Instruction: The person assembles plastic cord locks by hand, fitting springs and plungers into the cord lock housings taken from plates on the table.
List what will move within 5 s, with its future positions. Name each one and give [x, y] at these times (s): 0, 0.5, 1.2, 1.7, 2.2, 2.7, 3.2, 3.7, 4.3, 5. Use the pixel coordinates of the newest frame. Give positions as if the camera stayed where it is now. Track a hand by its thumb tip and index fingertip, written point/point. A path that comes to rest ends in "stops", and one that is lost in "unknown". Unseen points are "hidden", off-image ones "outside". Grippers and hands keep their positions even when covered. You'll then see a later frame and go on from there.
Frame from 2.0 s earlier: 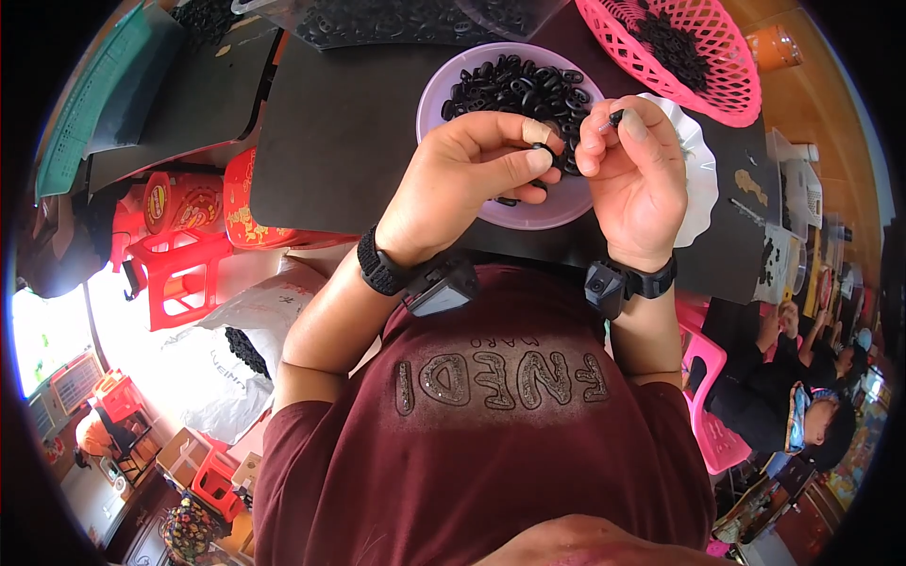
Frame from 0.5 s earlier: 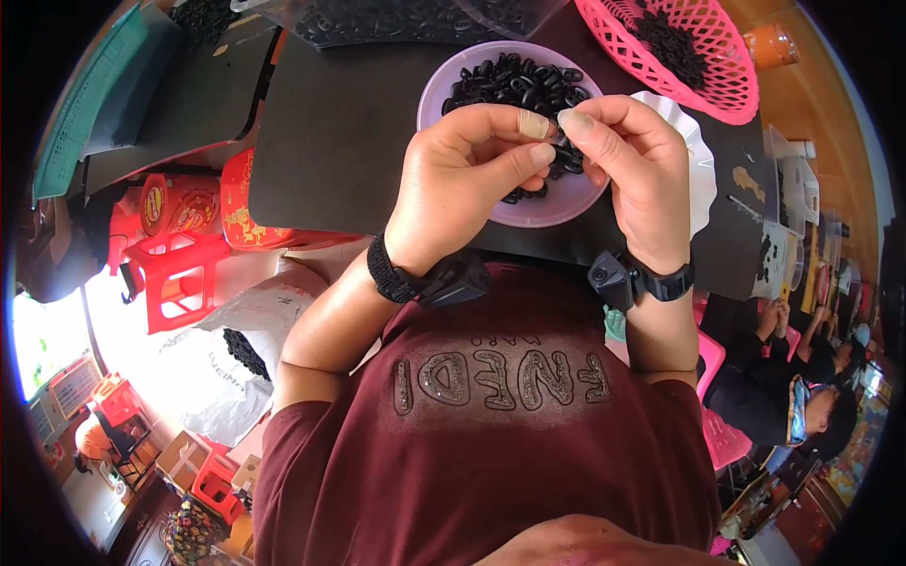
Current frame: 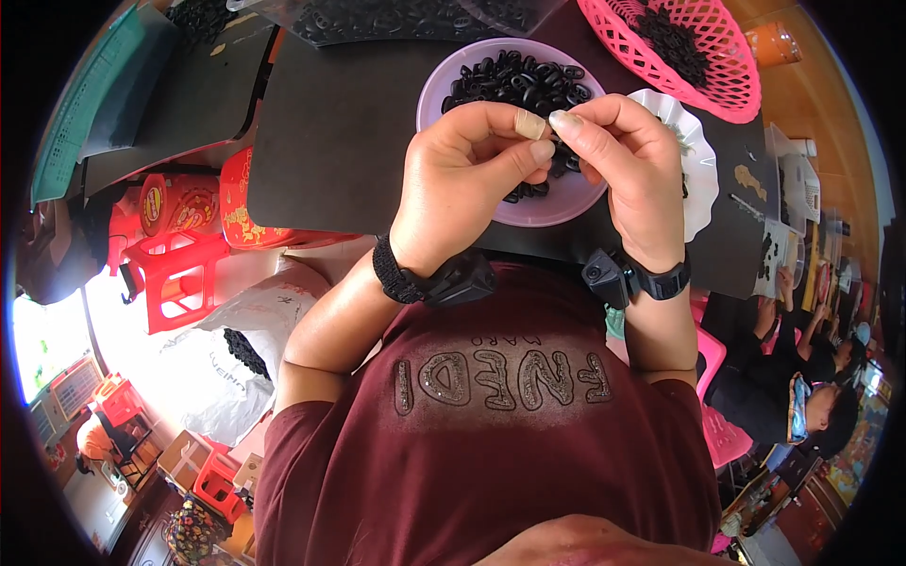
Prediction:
black oval cord lock housing: [552, 140] [552, 140] [555, 139] [561, 147] [559, 151] [560, 158] hidden hidden hidden hidden
left hand: [542, 145]/[541, 130] [541, 144]/[539, 130] [536, 135]/[530, 119] [541, 140]/[525, 126] [537, 142]/[524, 132] [540, 148]/[524, 139] [536, 136]/[532, 114] [525, 138]/[528, 121] [513, 143]/[519, 127] [508, 144]/[514, 130]
right hand: [570, 124]/[563, 124] [565, 127]/[562, 127] [552, 164]/[556, 116] [552, 167]/[560, 121] [551, 169]/[558, 126] [550, 170]/[558, 136] [673, 100]/[685, 75] [700, 148]/[698, 144] [691, 165]/[685, 158] [691, 166]/[685, 163]

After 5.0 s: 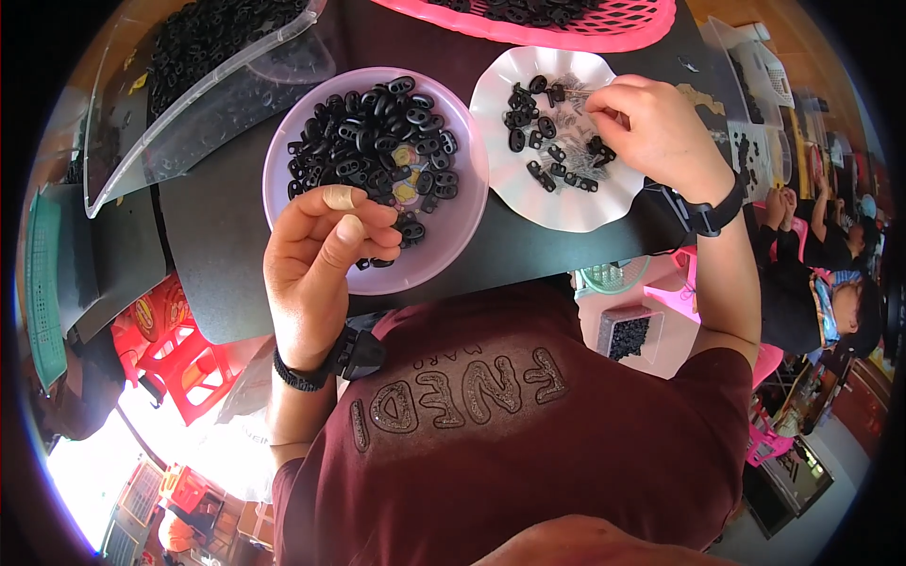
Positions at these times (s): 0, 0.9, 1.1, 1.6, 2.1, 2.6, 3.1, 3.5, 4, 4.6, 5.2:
small metal spring: hidden hidden hidden hidden hidden [486, 161] [495, 156] [492, 160] [428, 163] [418, 156] [423, 152]
black cord lock plunger: hidden hidden hidden hidden hidden hidden hidden [445, 146] [422, 139] [405, 143] [410, 141]
left hand: [349, 218]/[356, 192] [331, 219]/[341, 191] [317, 214]/[322, 180] [377, 176]/[377, 161] [394, 180]/[399, 164] [395, 181]/[394, 165] [436, 176]/[441, 161] [423, 151]/[432, 140] [392, 149]/[406, 123] [380, 161]/[381, 126] [389, 160]/[386, 127]
right hand: [609, 113]/[602, 110] [607, 112]/[603, 107] [607, 108]/[604, 106] [607, 106]/[611, 104] [625, 104]/[615, 87] [502, 160]/[497, 132] [510, 157]/[502, 140] [502, 171]/[503, 144] [447, 173]/[459, 152] [435, 166]/[448, 147] [443, 163]/[461, 144]

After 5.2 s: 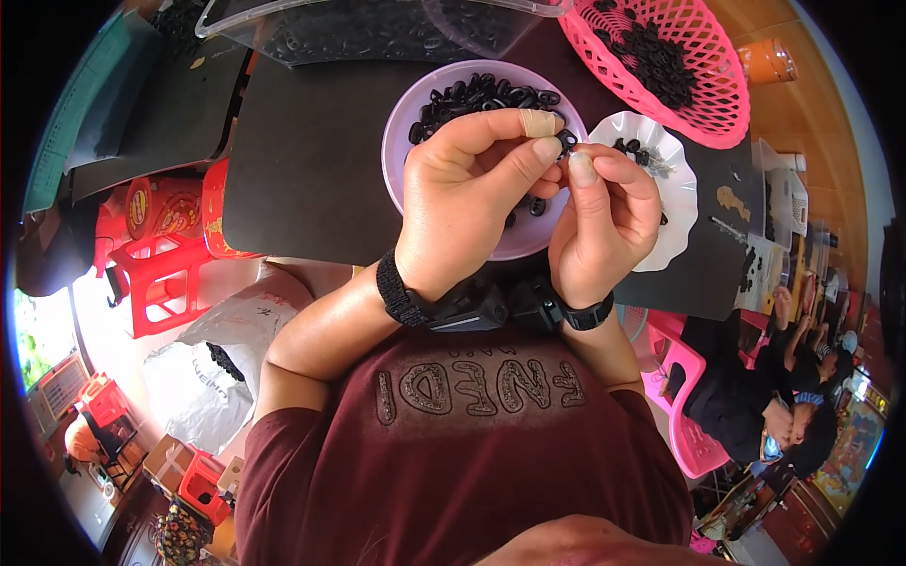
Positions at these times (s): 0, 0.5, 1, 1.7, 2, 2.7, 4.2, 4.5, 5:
black cord lock plunger: [566, 140] [567, 143] [561, 149] [545, 161] [599, 156] [596, 170] [515, 170] hidden hidden
black oval cord lock housing: hidden hidden hidden hidden hidden [525, 194] [509, 178] [518, 182] [519, 194]
left hand: [546, 145]/[550, 120] [549, 149]/[553, 128] [541, 155]/[546, 137] [538, 164]/[543, 131] [536, 175]/[542, 162] [517, 197]/[523, 180] [499, 183]/[493, 170] [497, 183]/[494, 167] [500, 187]/[484, 173]
right hand: [578, 168]/[603, 161] [575, 173]/[598, 165] [568, 176]/[584, 170] [561, 170]/[550, 156] [608, 160]/[594, 147] [611, 173]/[599, 161] [526, 184]/[523, 158] [515, 203]/[523, 157] [516, 209]/[522, 176]

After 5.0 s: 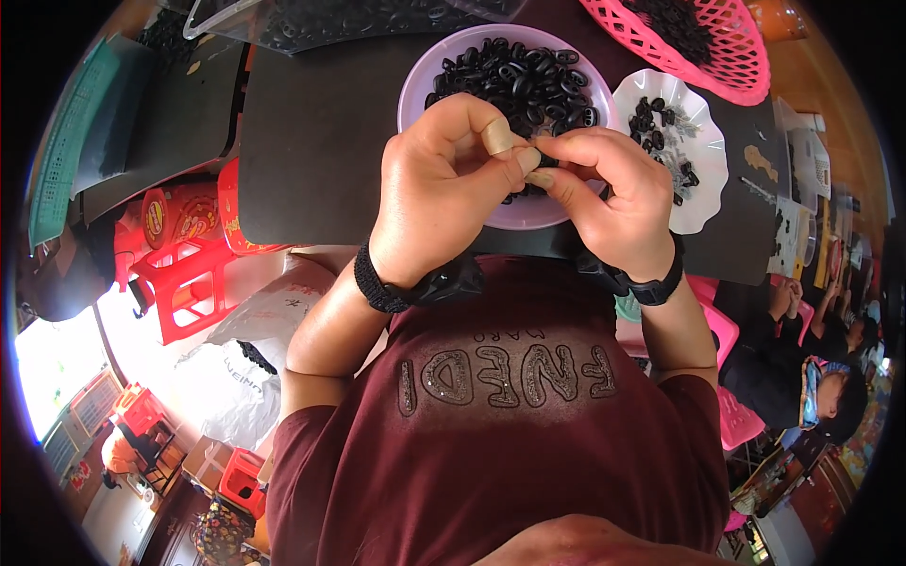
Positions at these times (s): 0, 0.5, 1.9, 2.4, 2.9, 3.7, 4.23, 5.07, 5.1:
black cord lock plunger: hidden hidden hidden [542, 145] [544, 140] [567, 129] [556, 122] [567, 131] [568, 132]
left hand: [525, 153]/[507, 140] [499, 118]/[493, 101] [538, 165]/[545, 148] [530, 144]/[535, 128] [530, 139]/[536, 121] [545, 125]/[553, 112] [536, 116]/[543, 110] [546, 131]/[552, 118] [546, 130]/[552, 118]
right hand: [543, 174]/[546, 139] [731, 63]/[739, 36] [609, 166]/[607, 156] [693, 142]/[688, 135] [690, 153]/[691, 150] [582, 148]/[570, 146] [573, 146]/[556, 144] [580, 142]/[558, 141] [581, 144]/[559, 141]

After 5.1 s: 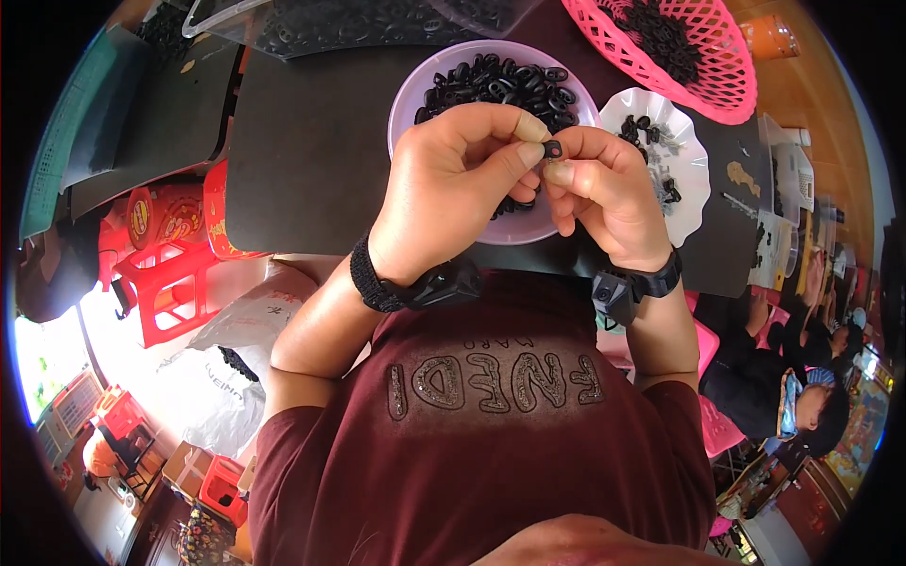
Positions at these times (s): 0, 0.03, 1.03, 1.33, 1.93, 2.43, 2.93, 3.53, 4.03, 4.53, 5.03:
black cord lock plunger: [552, 149] [552, 149] [608, 160] [616, 163] [600, 122] [567, 131] [571, 118] [555, 124] [541, 133] [531, 146] hidden
small metal spring: [545, 161] [545, 162] hidden hidden [584, 127] [571, 126] [556, 125] hidden hidden hidden hidden
left hand: [531, 148]/[537, 135] [531, 147]/[538, 135] [515, 189]/[524, 183] [501, 200]/[517, 185] [530, 158]/[532, 136] [518, 159]/[518, 139] [510, 143]/[525, 120] [508, 150]/[507, 121] [516, 155]/[513, 129] [517, 158]/[509, 134] [506, 150]/[495, 125]
right hand: [564, 160]/[543, 158] [565, 162]/[544, 158] [628, 156]/[611, 147] [637, 160]/[620, 152] [607, 135]/[602, 123] [587, 130]/[566, 126] [601, 122]/[568, 110] [576, 117]/[561, 120] [563, 128]/[552, 133] [548, 139]/[542, 145] [526, 174]/[519, 109]

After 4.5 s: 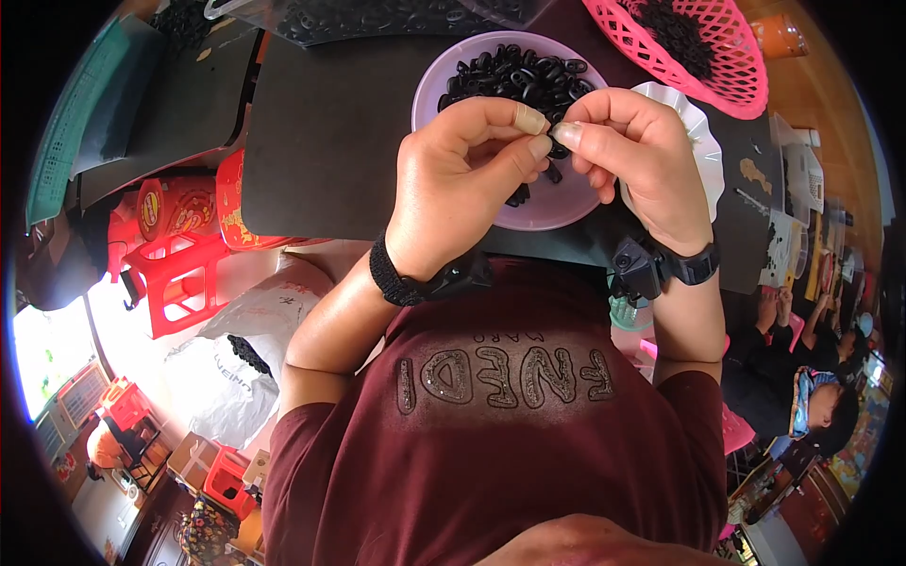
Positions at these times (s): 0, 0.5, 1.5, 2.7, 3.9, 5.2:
left hand: [540, 145]/[532, 122] [530, 136]/[519, 112] [535, 143]/[521, 129] [537, 136]/[538, 100] [493, 144]/[505, 116] [534, 164]/[537, 149]
right hand: [571, 127]/[565, 133] [549, 161]/[545, 96] [554, 162]/[552, 126] [569, 121]/[557, 120] [564, 140]/[565, 133] [642, 186]/[630, 173]

